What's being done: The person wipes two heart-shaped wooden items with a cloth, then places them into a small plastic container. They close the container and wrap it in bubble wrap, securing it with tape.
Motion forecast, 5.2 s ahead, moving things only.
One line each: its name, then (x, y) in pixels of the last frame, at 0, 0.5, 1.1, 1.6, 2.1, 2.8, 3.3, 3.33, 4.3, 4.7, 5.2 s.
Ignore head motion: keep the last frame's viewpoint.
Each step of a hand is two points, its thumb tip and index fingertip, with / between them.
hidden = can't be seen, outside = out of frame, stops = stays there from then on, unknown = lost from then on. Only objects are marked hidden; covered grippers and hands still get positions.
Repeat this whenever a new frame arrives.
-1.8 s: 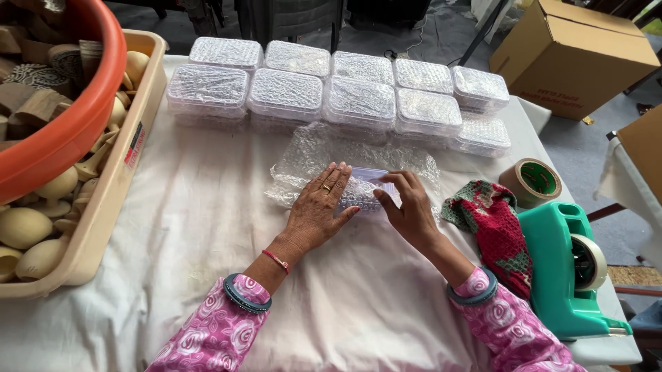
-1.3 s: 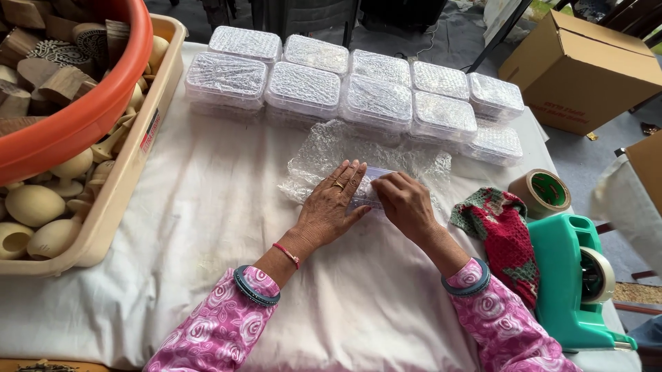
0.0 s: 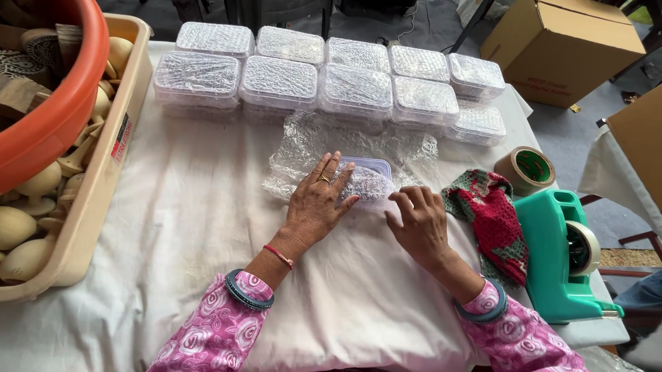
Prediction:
bubble wrap sheet: (352, 160) (349, 160) (350, 158) (355, 157) (345, 160) (341, 161) (351, 157) (352, 157) (358, 176) (354, 184) (352, 187)
left hand: (359, 198)/(352, 163) (359, 198)/(351, 164) (359, 199)/(351, 159) (366, 202)/(361, 169) (372, 217)/(377, 179) (371, 217)/(376, 180) (362, 172)/(348, 152) (362, 171)/(349, 153) (347, 164)/(368, 140) (329, 175)/(334, 173) (342, 190)/(353, 170)
right hand: (385, 216)/(392, 200) (409, 195)/(413, 193) (388, 181)/(408, 155) (385, 163)/(392, 164) (370, 140)/(373, 127) (365, 148)/(373, 146) (372, 156)/(370, 152) (372, 156)/(370, 152) (369, 180)/(365, 175) (376, 179)/(370, 164) (391, 189)/(388, 180)

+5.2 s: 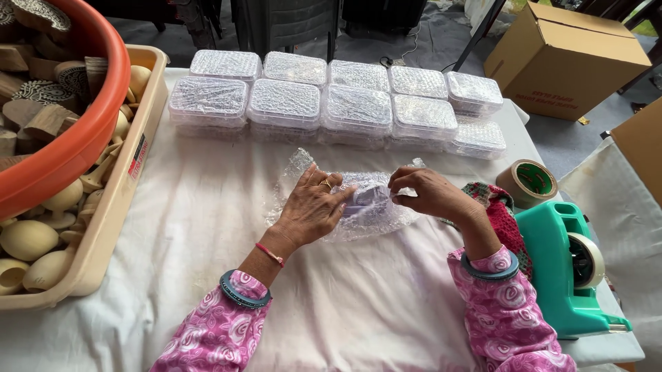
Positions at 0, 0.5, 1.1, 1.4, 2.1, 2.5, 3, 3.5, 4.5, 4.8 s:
left hand: (344, 205)/(354, 185) (344, 208)/(354, 193) (359, 218)/(339, 202) (341, 190)/(335, 195) (334, 182)/(330, 188) (341, 198)/(341, 187) (331, 183)/(324, 188) (327, 180)/(321, 190) (326, 198)/(316, 185) (324, 183)/(318, 183)
right hand: (392, 203)/(389, 194) (372, 222)/(359, 193) (365, 174)/(366, 171) (366, 172)/(366, 169) (364, 171)/(362, 163) (363, 173)/(357, 169) (363, 176)/(351, 171) (372, 164)/(367, 155) (353, 182)/(356, 178) (356, 194)/(350, 173)

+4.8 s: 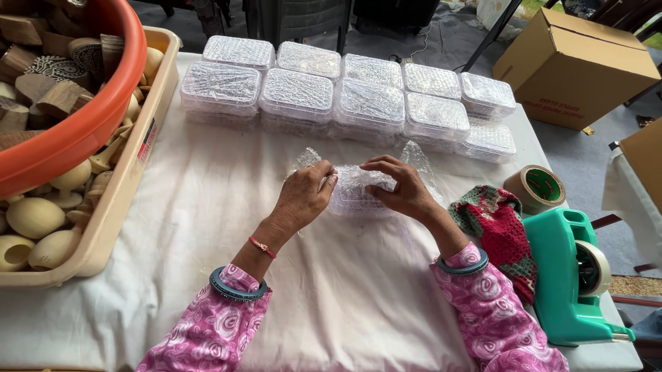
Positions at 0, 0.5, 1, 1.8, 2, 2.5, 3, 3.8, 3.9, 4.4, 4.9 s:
left hand: (334, 177)/(328, 176) (329, 172)/(323, 176) (353, 185)/(346, 154) (342, 185)/(344, 177) (344, 187)/(348, 173) (350, 196)/(349, 191) (348, 189)/(349, 183) (351, 191)/(356, 182) (352, 193)/(352, 189) stops
right hand: (366, 189)/(361, 168) (372, 177)/(367, 169) (375, 174)/(370, 163) (380, 173)/(377, 162) (381, 173)/(376, 169) (377, 168)/(384, 174) (387, 170)/(387, 169) (388, 173)/(392, 176) (384, 171)/(390, 174) (373, 174)/(379, 176) (365, 179)/(366, 178)

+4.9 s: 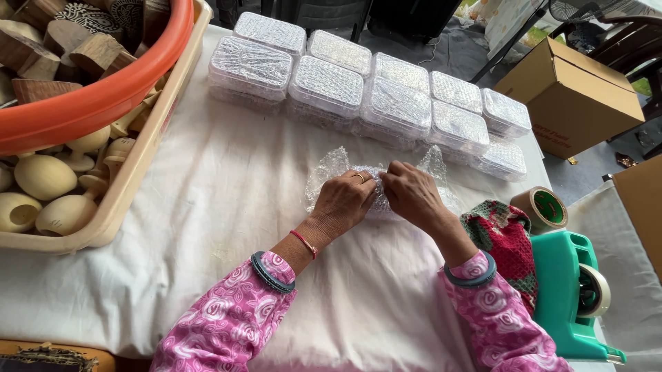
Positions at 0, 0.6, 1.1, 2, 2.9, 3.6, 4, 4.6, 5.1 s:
left hand: (376, 193)/(370, 188) (375, 192)/(369, 190) (370, 180)/(372, 172) (313, 140)/(316, 132) (390, 206)/(389, 183) (400, 209)/(391, 179) (400, 208)/(397, 177) (414, 218)/(416, 182) (412, 217)/(420, 179)
right hand: (384, 179)/(385, 178) (385, 177)/(379, 168) (396, 189)/(399, 169) (371, 170)/(375, 165) (407, 187)/(411, 166) (414, 178)/(416, 179) (415, 180)/(422, 183) (434, 182)/(433, 170) (453, 182)/(453, 175)

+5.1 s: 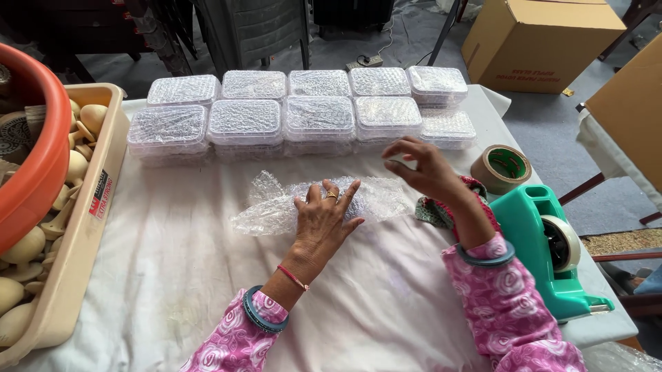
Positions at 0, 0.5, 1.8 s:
left hand: (362, 220)/(357, 181) (335, 207)/(352, 170) (337, 207)/(349, 182)
right hand: (385, 176)/(383, 169) (376, 182)/(370, 177) (381, 206)/(369, 197)

